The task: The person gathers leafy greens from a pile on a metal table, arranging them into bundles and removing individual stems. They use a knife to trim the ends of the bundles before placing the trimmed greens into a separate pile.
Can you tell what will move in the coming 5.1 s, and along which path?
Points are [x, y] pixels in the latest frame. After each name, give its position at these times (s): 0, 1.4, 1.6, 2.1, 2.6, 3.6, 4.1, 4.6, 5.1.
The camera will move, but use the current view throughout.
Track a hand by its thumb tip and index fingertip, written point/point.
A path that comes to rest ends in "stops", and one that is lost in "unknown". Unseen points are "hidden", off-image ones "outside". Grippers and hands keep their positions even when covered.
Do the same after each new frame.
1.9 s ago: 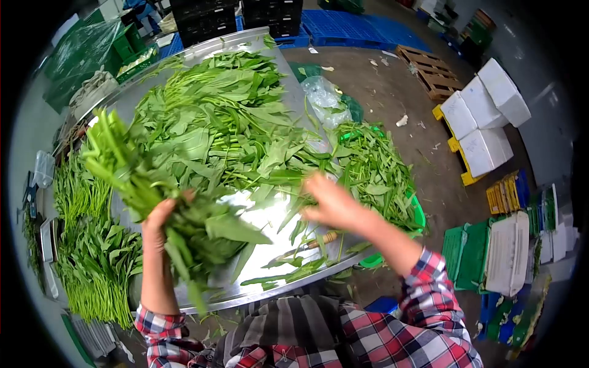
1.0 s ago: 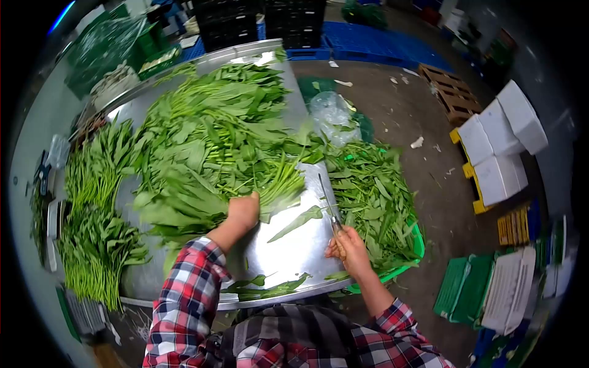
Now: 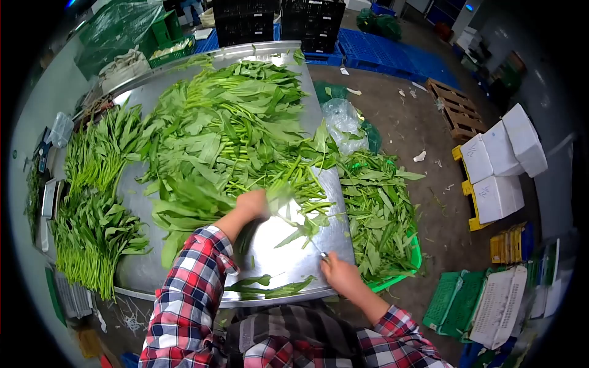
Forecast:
bunch of leafy greens with long stems: [225, 204] [267, 229] [254, 218] [220, 230] [225, 241] [224, 237] [185, 222] [175, 271] [167, 272]
knife with wooden handle: [322, 255] hidden [300, 270] stops
small leafy green sprig: hidden hidden hidden hidden hidden [268, 182] [374, 180] [289, 234] [319, 222]
left hand: [261, 207]/[259, 197] [280, 273]/[251, 213] [257, 258]/[242, 221] [198, 233]/[218, 214] [207, 239]/[228, 225] [203, 238]/[215, 214] [182, 245]/[185, 228] [169, 283]/[180, 277] [156, 292]/[187, 274]
right hand: [322, 262]/[331, 257] [270, 226]/[264, 204] [298, 225]/[288, 203] [315, 228]/[316, 218] [264, 230]/[264, 222] [271, 204]/[264, 200] [369, 184]/[360, 189] [273, 251]/[265, 251] [309, 249]/[294, 228]

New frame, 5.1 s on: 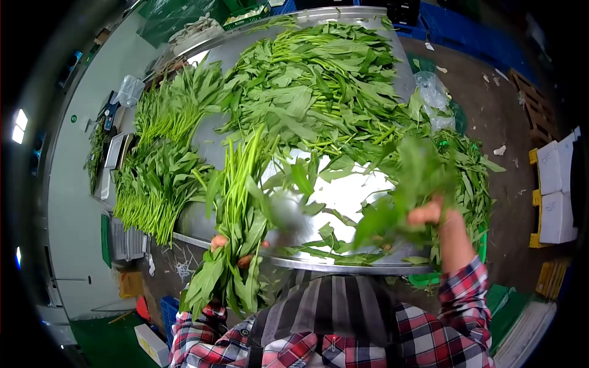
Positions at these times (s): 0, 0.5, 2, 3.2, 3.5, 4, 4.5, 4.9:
bunch of leafy greens with long stems: [237, 221] [286, 246] [290, 256] [304, 260] [308, 262] [303, 263] [291, 266] [288, 263]
left hand: [219, 241]/[259, 226] [282, 284]/[285, 249] [271, 291]/[285, 263] [272, 296]/[298, 277] [271, 299]/[294, 287] [271, 297]/[291, 277] [250, 296]/[273, 275] [248, 294]/[269, 273]
right hand: [400, 217]/[386, 192] [352, 204]/[347, 196] [397, 197]/[395, 185] [374, 196]/[368, 186] [426, 124]/[418, 114] [409, 167]/[402, 155] [424, 185]/[425, 164] [374, 229]/[373, 222]

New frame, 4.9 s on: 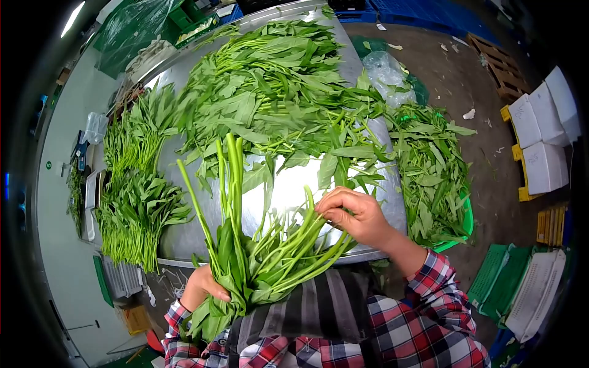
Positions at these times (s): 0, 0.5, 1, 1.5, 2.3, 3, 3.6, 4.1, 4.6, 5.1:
bunch of leafy greens with long stems: [256, 267] [255, 274] [234, 267] [236, 263] [241, 269] [244, 274] [255, 271] [253, 270] [210, 250] [248, 283]
left hand: [224, 303]/[240, 280] [223, 310]/[238, 291] [218, 309]/[229, 286] [219, 306]/[230, 282] [214, 308]/[227, 282] [216, 307]/[227, 279] [220, 302]/[235, 288] [221, 304]/[239, 289] [224, 305]/[239, 285] [233, 308]/[249, 287]
right hand: [324, 220]/[322, 212] [288, 234]/[280, 221] [337, 220]/[329, 203] [316, 221]/[306, 218] [294, 219]/[287, 205] [350, 155]/[347, 141] [325, 214]/[324, 215] [352, 154]/[350, 140] [297, 240]/[283, 196] [355, 247]/[356, 250]

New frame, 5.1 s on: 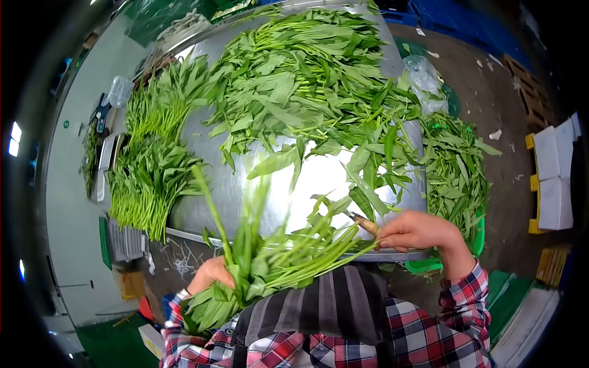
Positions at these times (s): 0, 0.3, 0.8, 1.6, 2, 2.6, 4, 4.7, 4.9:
bunch of leafy greens with long stems: [262, 267] [263, 270] [244, 244] [296, 218] [278, 222] [285, 222] [276, 226] [281, 227] [281, 226]
left hand: [243, 291]/[262, 270] [237, 290]/[264, 279] [230, 242]/[252, 254] [293, 283]/[304, 279] [277, 278]/[283, 267] [274, 274]/[288, 271] [272, 296]/[281, 289] [279, 300]/[284, 293] [280, 299]/[284, 291]
right hand: [382, 245]/[380, 248] [387, 179]/[384, 158] [308, 269]/[307, 255] [318, 287]/[311, 276] [298, 284]/[297, 271] [305, 270]/[300, 269] [279, 274]/[276, 272] [284, 276]/[291, 277] [268, 261]/[275, 258]

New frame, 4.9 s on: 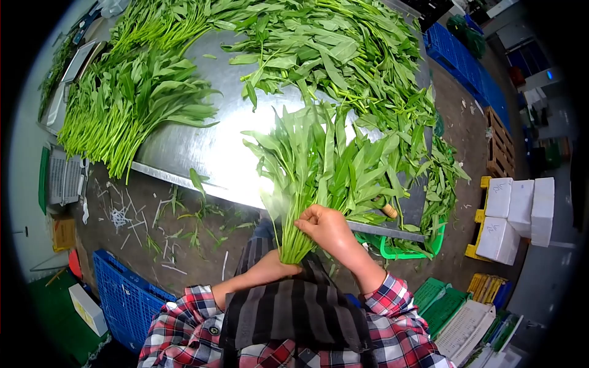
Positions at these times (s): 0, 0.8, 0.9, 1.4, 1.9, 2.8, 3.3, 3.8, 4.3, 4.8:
bunch of leafy greens with long stems: [313, 184] [316, 186] [315, 187] [312, 184] [313, 182] [341, 197] [303, 174] [296, 173] [298, 178] [290, 179]
left hand: [301, 270]/[303, 261] [302, 270]/[303, 264] [302, 268]/[303, 263] [302, 265]/[299, 253] [300, 265]/[302, 258] [306, 247]/[303, 218] [301, 236]/[313, 237] [309, 244]/[312, 242] [299, 243]/[309, 238] [295, 245]/[307, 234]
right hand: [301, 222]/[307, 219] [307, 242]/[312, 240] [313, 240]/[318, 241] [352, 213]/[351, 209] [381, 194]/[391, 183] [285, 208]/[291, 207] [307, 260]/[310, 248] [294, 204]/[301, 197] [332, 209]/[330, 213] [324, 225]/[325, 208]

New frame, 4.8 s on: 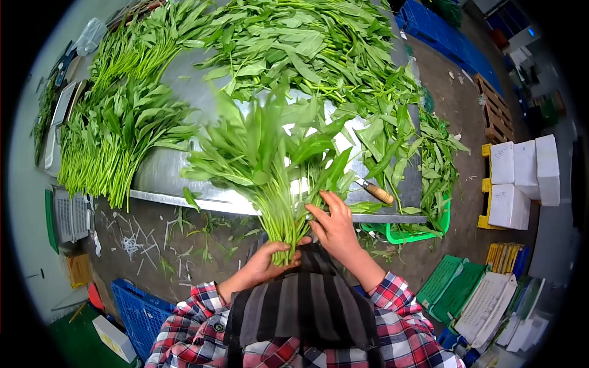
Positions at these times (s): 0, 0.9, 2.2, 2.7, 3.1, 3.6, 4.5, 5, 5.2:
left hand: [288, 246]/[300, 233] [298, 245]/[299, 240] [275, 240]/[295, 238] [286, 242]/[298, 241] [289, 249]/[295, 237] [288, 244]/[301, 241] [290, 239]/[298, 234] [281, 229]/[296, 233] [286, 231]/[296, 233]
right hand: [315, 221]/[312, 205] [311, 252]/[312, 248] [306, 216]/[296, 232] [302, 222]/[303, 238] [299, 226]/[299, 219] [285, 213]/[281, 199] [286, 203]/[284, 199] [290, 259]/[284, 256] [287, 279]/[280, 276]

